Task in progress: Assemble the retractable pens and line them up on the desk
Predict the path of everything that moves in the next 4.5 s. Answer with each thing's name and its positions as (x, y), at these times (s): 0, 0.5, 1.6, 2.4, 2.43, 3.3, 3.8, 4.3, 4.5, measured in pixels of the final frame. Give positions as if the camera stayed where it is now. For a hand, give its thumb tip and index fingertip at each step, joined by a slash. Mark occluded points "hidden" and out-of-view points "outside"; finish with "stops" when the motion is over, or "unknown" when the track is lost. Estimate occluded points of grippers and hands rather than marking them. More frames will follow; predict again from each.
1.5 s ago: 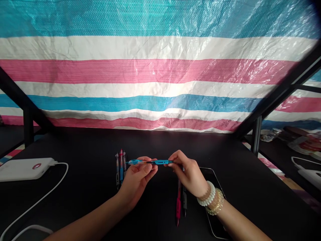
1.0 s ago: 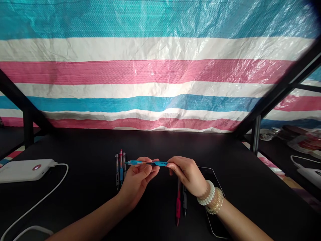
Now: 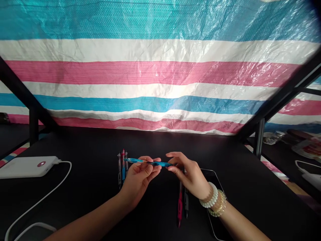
blue retractable pen: (148, 163) (149, 164) (150, 163) (149, 166) (149, 166) (148, 167) stops
left hand: (154, 164)/(152, 163) (155, 165)/(153, 166) (155, 165)/(153, 162) (155, 168)/(153, 166) (155, 168)/(153, 166) (156, 167)/(152, 164) (157, 170)/(151, 167) (157, 174)/(151, 171) (157, 173)/(151, 171)
right hand: (169, 166)/(167, 160) (169, 167)/(170, 167) (167, 169)/(167, 167) (167, 170)/(174, 179) (167, 170)/(174, 180) (166, 171)/(167, 173) (166, 174)/(171, 179) (166, 174)/(174, 184) (165, 173)/(174, 184)

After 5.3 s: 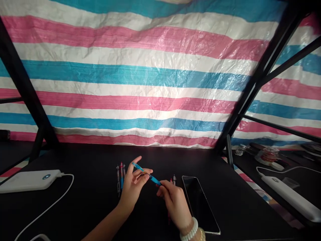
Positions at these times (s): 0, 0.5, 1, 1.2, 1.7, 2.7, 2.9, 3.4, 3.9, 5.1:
blue retractable pen: (147, 175) (144, 194) (145, 191) (146, 193) (144, 194) (141, 198) (141, 198) (140, 198) (142, 197) (146, 195)
left hand: (149, 173)/(142, 160) (141, 191)/(127, 183) (140, 189)/(123, 182) (140, 189)/(126, 183) (138, 191)/(124, 185) (136, 194)/(120, 187) (137, 194)/(121, 187) (137, 194)/(120, 188) (138, 193)/(121, 185) (144, 186)/(131, 172)
right hand: (161, 184)/(157, 191) (162, 199)/(157, 190) (160, 198)/(160, 187) (160, 199)/(161, 188) (159, 201)/(159, 188) unknown

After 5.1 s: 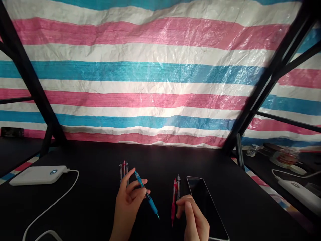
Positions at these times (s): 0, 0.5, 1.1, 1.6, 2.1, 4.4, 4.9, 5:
blue retractable pen: (147, 194) (131, 174) stops
pink retractable pen: (174, 202) (174, 202) (173, 185) (154, 201) (150, 191) (158, 206) (154, 206) (155, 207)
left hand: (146, 185)/(134, 170) (133, 166)/(135, 156) (176, 203)/(180, 191) (155, 209)/(160, 194) (154, 192)/(154, 191) (159, 202)/(153, 200) (154, 196)/(158, 199) (157, 199)/(160, 205)

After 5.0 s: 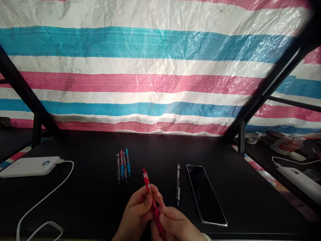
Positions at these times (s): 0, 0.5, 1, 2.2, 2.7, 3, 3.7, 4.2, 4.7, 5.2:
pink retractable pen: (153, 201) (143, 190) (149, 194) (143, 196) (145, 190) (146, 194) (149, 195) (153, 189) (151, 190) (150, 190)
left hand: (155, 191)/(159, 197) (152, 187)/(148, 198) (153, 190)/(153, 176) (131, 172)/(124, 189) (128, 172)/(124, 191) (126, 176)/(125, 199) (130, 178)/(126, 192) (142, 193)/(134, 186) (150, 187)/(152, 187) (150, 188)/(147, 186)
right hand: (160, 213)/(156, 230) (148, 201)/(142, 201) (154, 200)/(156, 215) (159, 207)/(152, 207) (162, 180)/(160, 207) (158, 182)/(166, 207) (163, 196)/(165, 210) (164, 188)/(163, 199) (167, 185)/(163, 198) (163, 192)/(161, 191)

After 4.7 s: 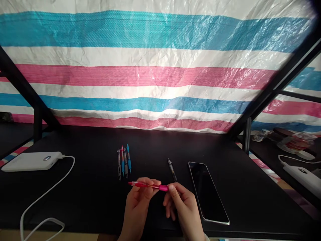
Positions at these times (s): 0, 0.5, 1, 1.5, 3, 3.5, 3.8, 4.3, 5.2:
pink retractable pen: (152, 187) (151, 187) (148, 185) (148, 185) (147, 184) (147, 185) (147, 185) (149, 186) (166, 178)
left hand: (150, 184)/(152, 184) (150, 185)/(148, 183) (145, 183)/(145, 180) (144, 182)/(145, 180) (143, 181)/(143, 179) (142, 181)/(142, 177) (140, 180)/(139, 181) (136, 180)/(135, 180) (136, 180)/(134, 176)
right hand: (168, 183)/(164, 195) (164, 190)/(162, 188) (167, 185)/(166, 196) (171, 183)/(168, 190) (165, 184)/(165, 193) (163, 186)/(161, 192) (166, 188)/(168, 191) (172, 185)/(173, 190) (177, 183)/(176, 185)

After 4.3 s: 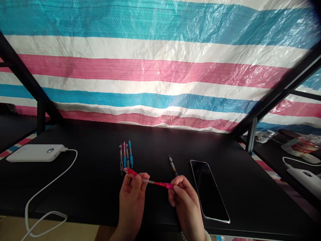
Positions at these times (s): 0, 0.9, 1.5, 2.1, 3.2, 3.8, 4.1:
pink retractable pen: (151, 182) (168, 175) (165, 177) (152, 181) (155, 185) (150, 180) (148, 178)
left hand: (138, 175)/(137, 175) (139, 175)/(137, 171) (136, 176)/(135, 173) (135, 176)/(134, 175) (153, 183)/(155, 181) (145, 177)/(146, 174) (144, 175)/(145, 173)
right hand: (174, 182)/(175, 187) (180, 180)/(178, 182) (173, 182)/(172, 181) (175, 183)/(174, 183) (175, 180)/(170, 201) (167, 184)/(168, 183) (166, 186)/(168, 183)

